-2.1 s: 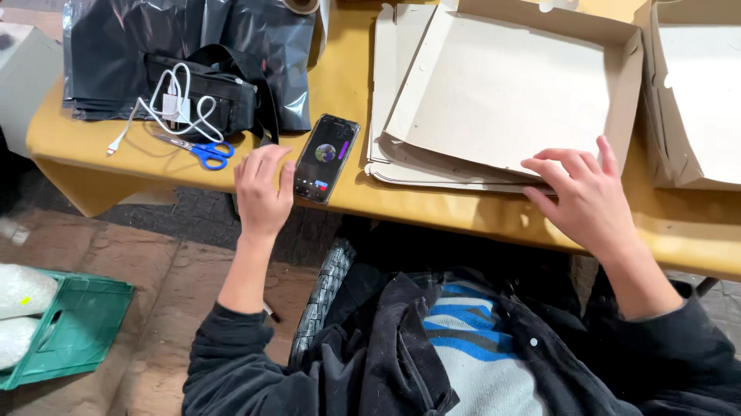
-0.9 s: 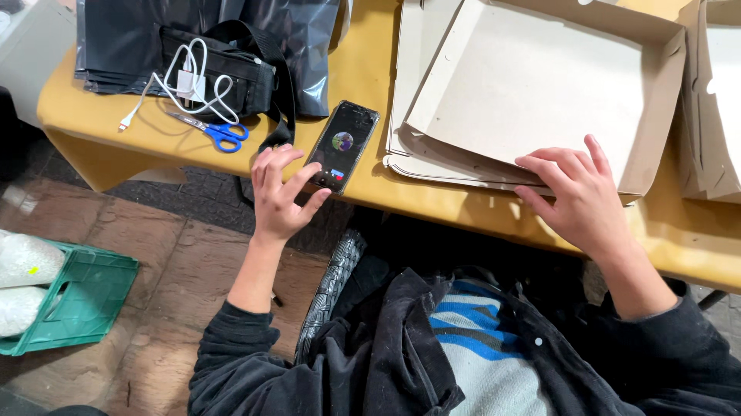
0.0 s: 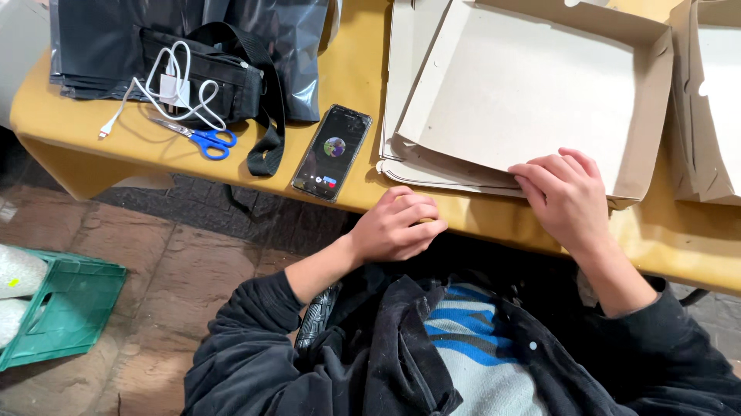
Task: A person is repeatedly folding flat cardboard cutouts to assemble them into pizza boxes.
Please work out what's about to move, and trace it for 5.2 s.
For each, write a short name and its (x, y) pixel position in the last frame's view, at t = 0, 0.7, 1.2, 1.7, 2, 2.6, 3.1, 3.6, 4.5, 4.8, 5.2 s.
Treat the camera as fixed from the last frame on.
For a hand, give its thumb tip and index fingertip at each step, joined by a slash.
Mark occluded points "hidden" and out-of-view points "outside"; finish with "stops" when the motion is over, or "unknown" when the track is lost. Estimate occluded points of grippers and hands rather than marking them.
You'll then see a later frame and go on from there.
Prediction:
cardboard pizza box tray with notched edges: (536, 90) (545, 115) (546, 122) (549, 123) (550, 124) (552, 124) (553, 121) (552, 115) (529, 99) (534, 117) (555, 103)
left hand: (435, 230)/(442, 226) (436, 211)/(463, 188) (440, 202)/(451, 202) (440, 201)/(456, 199) (440, 197)/(465, 192) (440, 204)/(473, 182) (451, 205)/(468, 178) (438, 173)/(448, 177) (496, 199)/(502, 195) (477, 194)/(481, 179) (439, 171)/(441, 165)
right hand: (520, 172)/(514, 171) (577, 210)/(570, 212) (564, 220)/(518, 206) (510, 233)/(483, 212) (452, 224)/(442, 212) (452, 210)/(452, 205) (450, 209)/(453, 203) (452, 219)/(459, 214) (513, 228)/(507, 212) (540, 247)/(531, 229) (626, 220)/(624, 214)

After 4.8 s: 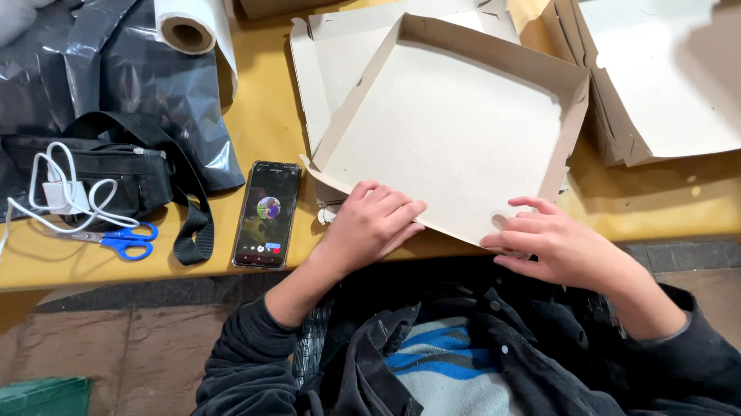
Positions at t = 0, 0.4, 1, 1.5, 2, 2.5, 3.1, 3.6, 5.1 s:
cardboard pizza box tray with notched edges: (454, 135) (470, 116) (462, 103) (453, 106) (446, 112) (445, 110) (445, 103) (448, 105) (455, 99)
left hand: (422, 224)/(421, 208) (378, 213)/(378, 204) (359, 204)/(391, 189) (402, 220)/(413, 216) (410, 219)/(417, 207) (413, 215)/(423, 207) (394, 208)/(426, 194) (398, 203)/(422, 193) (407, 223)/(415, 218)
right hand: (496, 259)/(483, 245) (566, 206)/(563, 202) (580, 166)/(568, 147) (573, 146)/(577, 125) (519, 177)/(515, 163) (434, 235)/(425, 226) (419, 223)/(414, 211) (429, 228)/(423, 222) (462, 223)/(470, 225)

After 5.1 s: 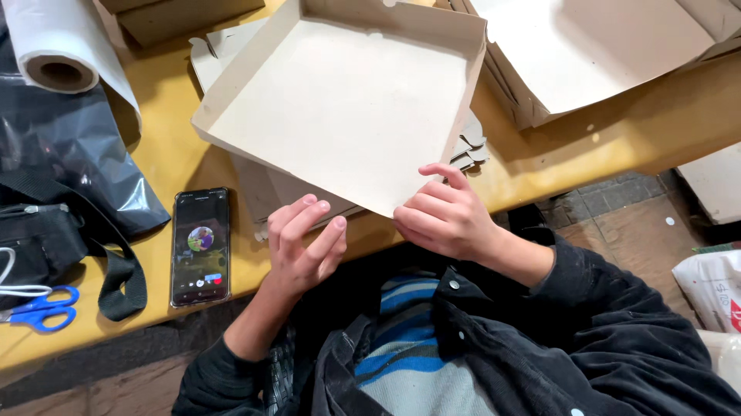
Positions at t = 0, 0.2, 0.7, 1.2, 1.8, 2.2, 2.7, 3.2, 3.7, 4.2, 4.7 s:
cardboard pizza box tray with notched edges: (353, 98) (378, 79) (599, 29) (613, 25) (592, 37) stops
cardboard pizza box tray with round hole: (318, 156) (318, 156) (318, 156) (318, 156) (318, 156) (328, 108) stops
left hand: (342, 226)/(345, 221) (343, 231)/(350, 225) (342, 220)/(357, 211) (351, 215)/(345, 197) (346, 210)/(334, 195) (345, 209)/(333, 194) (346, 207)/(335, 193) (329, 199)/(334, 193) (327, 193)/(328, 189) (339, 194)/(341, 190) (342, 197)/(345, 192)
right hand: (393, 215)/(402, 215) (412, 215)/(419, 215) (533, 112)/(543, 122) (548, 96)/(558, 93) (489, 132)/(480, 118) (487, 128)/(475, 120) (480, 128)/(473, 119) (478, 129)/(471, 119) (486, 117)/(477, 121) (474, 127)/(476, 121) (475, 123)/(483, 103)

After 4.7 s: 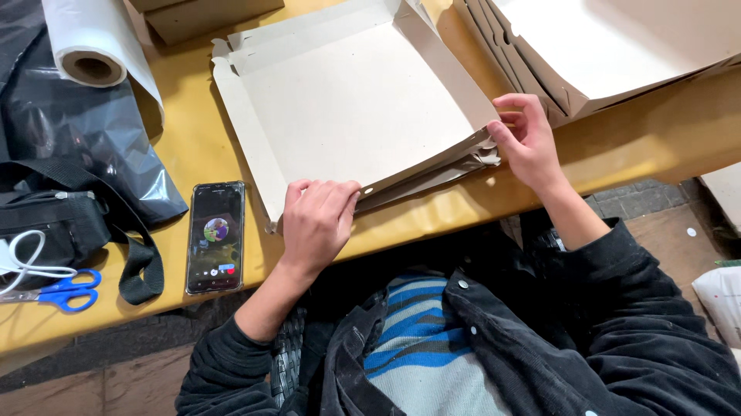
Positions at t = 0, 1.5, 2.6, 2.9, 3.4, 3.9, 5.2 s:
cardboard pizza box tray with round hole: (352, 102) (361, 105) (356, 121) (357, 120) (357, 116) (357, 117) (363, 116)
left hand: (356, 191)/(360, 187) (347, 212)/(360, 202) (380, 227)/(386, 214) (378, 224)/(378, 221) (376, 224)/(376, 220) (369, 223)/(379, 216) (326, 211)/(353, 184)
right hand: (492, 122)/(501, 102) (490, 128)/(503, 104) (395, 257)/(386, 254) (392, 258)/(376, 253) (384, 261)/(374, 253) (392, 245)/(387, 236) (402, 228)/(390, 217)

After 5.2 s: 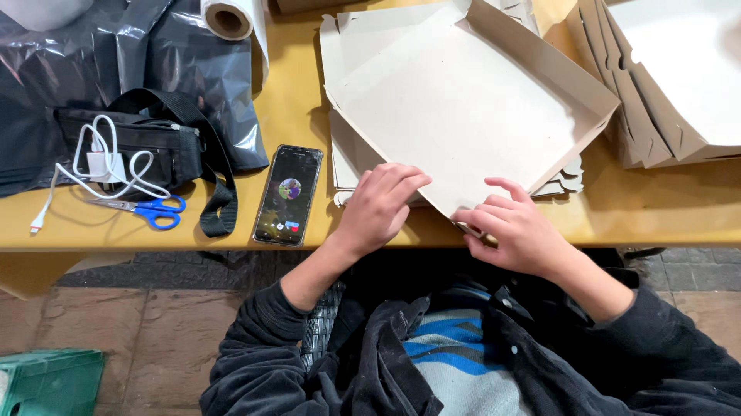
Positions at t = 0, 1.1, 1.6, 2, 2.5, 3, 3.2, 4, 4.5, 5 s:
cardboard pizza box tray with round hole: (461, 113) (466, 107) (467, 103) (464, 108) (466, 106) (471, 108) (464, 113) (491, 108) (482, 112) (483, 104)
left hand: (395, 198)/(429, 178) (409, 218)/(420, 217) (420, 208)/(437, 194) (427, 214)/(450, 199) (422, 216)/(448, 196) (405, 202)/(435, 180) (398, 197)/(422, 178) (400, 206)/(409, 206) (427, 218)/(451, 213) (427, 205)/(467, 177)
right hand: (466, 232)/(458, 218) (591, 156)/(599, 142) (502, 196)/(499, 182) (449, 233)/(440, 227) (442, 217)/(436, 213) (446, 221)/(446, 203) (466, 226)/(467, 219) (597, 181)/(583, 174) (530, 196)/(523, 170) (446, 224)/(437, 219)

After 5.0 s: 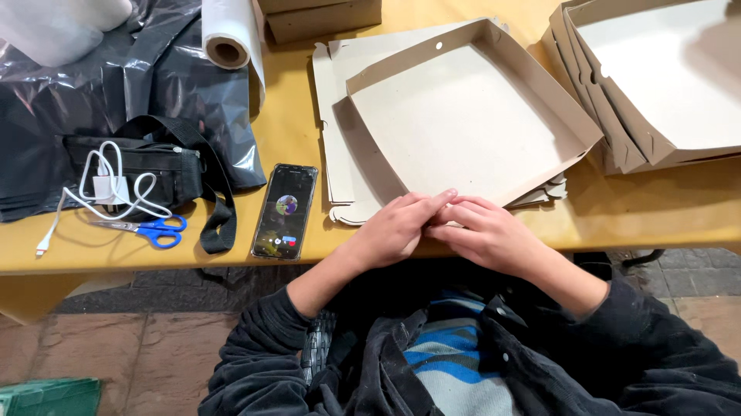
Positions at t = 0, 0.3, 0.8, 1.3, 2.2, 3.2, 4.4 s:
cardboard pizza box tray with round hole: (467, 121) (466, 119) (465, 120) (459, 118) (603, 61) outside (702, 64)
left hand: (420, 218)/(456, 190) (415, 213)/(452, 185) (406, 220)/(448, 187) (431, 223)/(422, 221) (548, 192)/(529, 196) (698, 140)/(657, 139) (436, 212)/(427, 195)
right hand: (438, 235)/(429, 231) (432, 229)/(430, 224) (430, 228)/(431, 222) (503, 193)/(503, 180) (721, 125)/(719, 127) outside (519, 168)/(512, 164)

